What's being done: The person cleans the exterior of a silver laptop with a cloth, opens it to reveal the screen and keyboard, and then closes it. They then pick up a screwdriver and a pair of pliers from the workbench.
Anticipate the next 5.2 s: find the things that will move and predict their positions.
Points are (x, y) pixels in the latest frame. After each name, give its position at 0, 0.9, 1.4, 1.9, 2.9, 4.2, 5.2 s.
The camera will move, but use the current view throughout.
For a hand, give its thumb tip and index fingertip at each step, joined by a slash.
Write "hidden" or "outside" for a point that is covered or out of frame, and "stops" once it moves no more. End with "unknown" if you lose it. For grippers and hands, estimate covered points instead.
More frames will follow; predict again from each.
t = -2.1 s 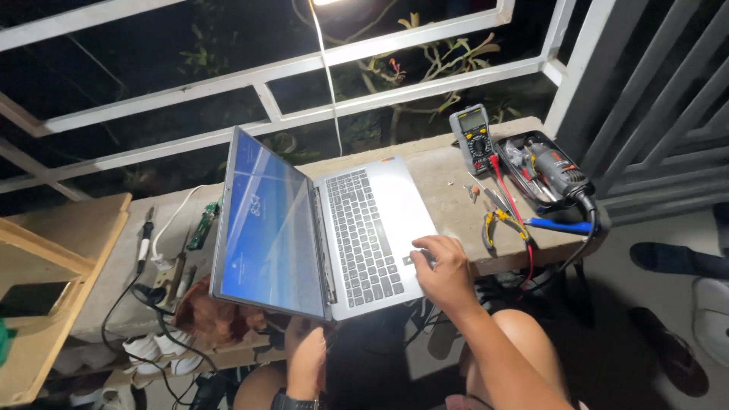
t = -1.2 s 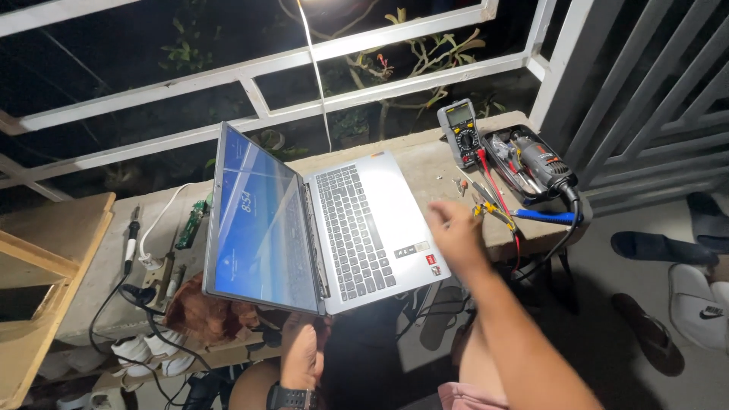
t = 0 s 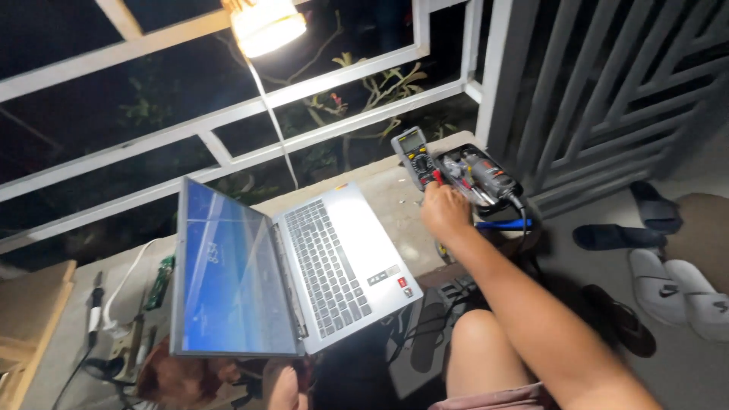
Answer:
right hand: (432, 198)/(435, 195) (338, 305)/(339, 311) (327, 305)/(352, 315) (328, 307)/(338, 310) (329, 309)/(328, 306) (329, 309)/(325, 305) (336, 317)/(327, 307)

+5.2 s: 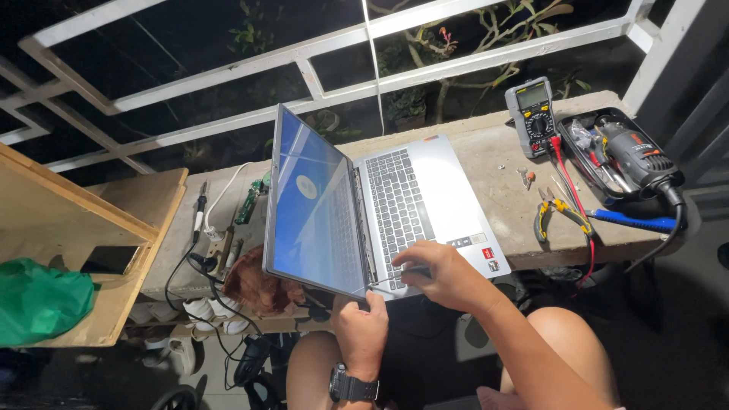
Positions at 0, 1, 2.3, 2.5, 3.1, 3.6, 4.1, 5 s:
right hand: (402, 280)/(395, 267) (398, 276)/(399, 266) (399, 273)/(401, 266) (400, 270)/(395, 262) (398, 266)/(419, 270) (401, 273)/(426, 273) (401, 275)/(411, 278) (406, 286)/(418, 275)

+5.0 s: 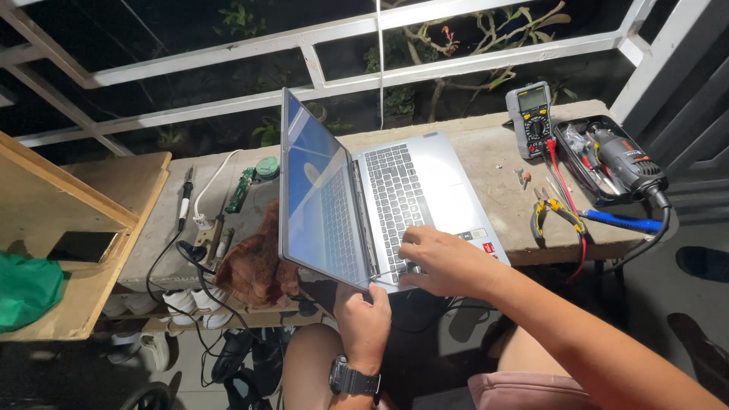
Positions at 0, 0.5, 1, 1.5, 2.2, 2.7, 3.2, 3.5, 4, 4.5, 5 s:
small black-handled screwdriver: (401, 269) (401, 268) (396, 267) (402, 266) (414, 258) (504, 189) (528, 178) (511, 183) (510, 210) stops
left hand: (372, 286)/(370, 319) (372, 285)/(371, 317) (372, 284)/(371, 312) (372, 283)/(373, 312) (373, 284)/(372, 292) (371, 286)/(370, 316) (373, 287)/(371, 321) (374, 287)/(373, 319) (371, 284)/(370, 296) (370, 284)/(369, 304) (370, 284)/(369, 303)
right hand: (405, 278)/(418, 268) (402, 274)/(419, 270) (407, 266)/(404, 273) (398, 264)/(407, 274) (384, 274)/(389, 279) (487, 185)/(486, 185) (527, 178)/(514, 169) (517, 184)/(506, 175) (355, 169)/(354, 159) (238, 224)/(274, 228) (277, 163)/(271, 154)

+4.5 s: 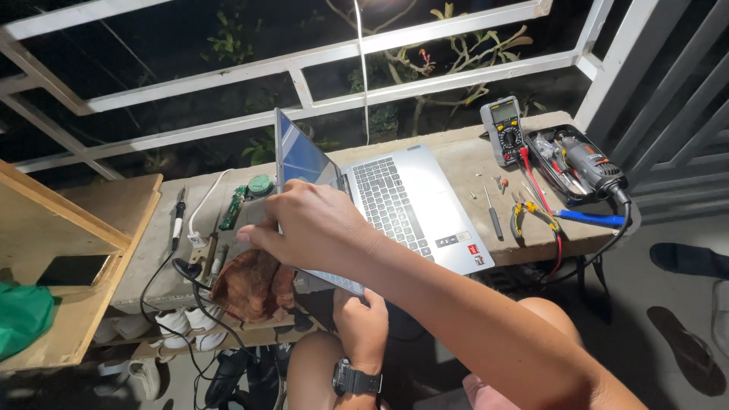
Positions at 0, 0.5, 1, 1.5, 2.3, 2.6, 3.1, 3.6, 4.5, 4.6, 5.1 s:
silver laptop: (362, 216) (363, 216) (362, 216) (365, 217) (371, 217) (369, 214) (371, 217) (374, 215) (388, 208) (390, 207) (401, 211)
left hand: (366, 293)/(365, 313) (365, 292)/(366, 311) (366, 292)/(366, 312) (364, 293)/(360, 284) (368, 292)/(363, 295) (368, 292)/(364, 294) (368, 289)/(366, 304) (366, 291)/(358, 282) (360, 292)/(362, 282) (360, 290)/(359, 278) (362, 282)/(357, 271)
right hand: (242, 234)/(275, 237) (276, 177)/(270, 168) (252, 192)/(288, 200) (319, 168)/(313, 180) (292, 173)/(300, 175) (419, 194)/(423, 184) (462, 252)/(478, 233) (456, 256)/(469, 242) (461, 250)/(472, 233) (465, 247)/(471, 234) (486, 226)/(479, 204)

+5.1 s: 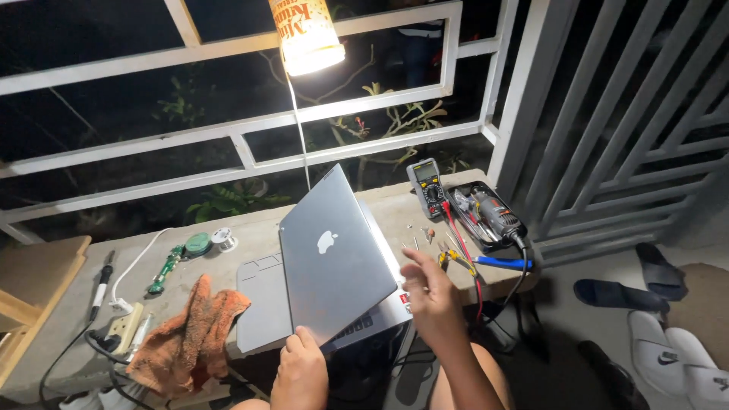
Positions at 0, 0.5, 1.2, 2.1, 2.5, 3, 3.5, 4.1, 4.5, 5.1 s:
silver laptop: (338, 264) (337, 263) (340, 265) (325, 265) (320, 264) (329, 265) (334, 265) (319, 266) (321, 266) (325, 264)
left hand: (300, 340)/(295, 329) (301, 347)/(298, 329) (301, 363)/(301, 331) (313, 361)/(310, 352) (308, 357)/(310, 353) (303, 358)/(300, 349) (298, 361)/(300, 350) (312, 363)/(310, 351) (315, 353)/(307, 345) (301, 365)/(301, 339)
right hand: (409, 276)/(404, 255) (387, 281)/(388, 266) (399, 286)/(399, 275) (360, 274)/(361, 265) (349, 274)/(349, 266) (380, 278)/(381, 271) (393, 283)/(394, 278) (329, 284)/(329, 272) (343, 283)/(342, 271) (352, 298)/(360, 265)

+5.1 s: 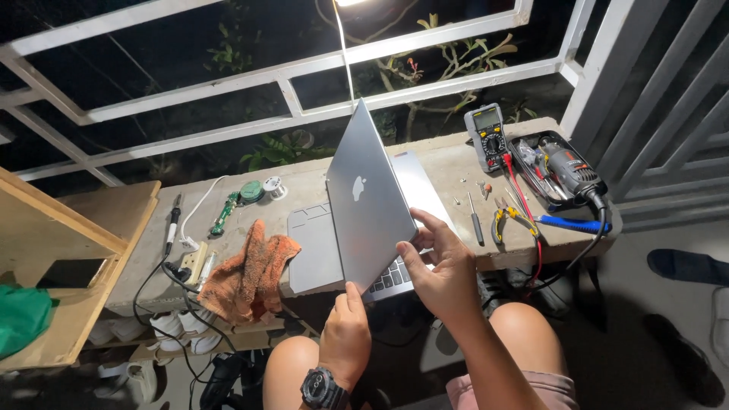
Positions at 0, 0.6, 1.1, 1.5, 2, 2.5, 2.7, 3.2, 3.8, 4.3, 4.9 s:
silver laptop: (374, 212) (376, 213) (373, 213) (376, 214) (380, 211) (386, 213) (386, 213) (391, 216) (393, 217) (396, 225) (397, 230)
right hand: (403, 246)/(411, 213) (412, 248)/(421, 215) (407, 251)/(418, 218) (416, 250)/(431, 218) (466, 266)/(471, 255) (465, 268)/(470, 256) (468, 269)/(469, 255) (475, 270)/(469, 254) (478, 268)/(466, 254) (478, 268)/(466, 255) (459, 280)/(468, 253)

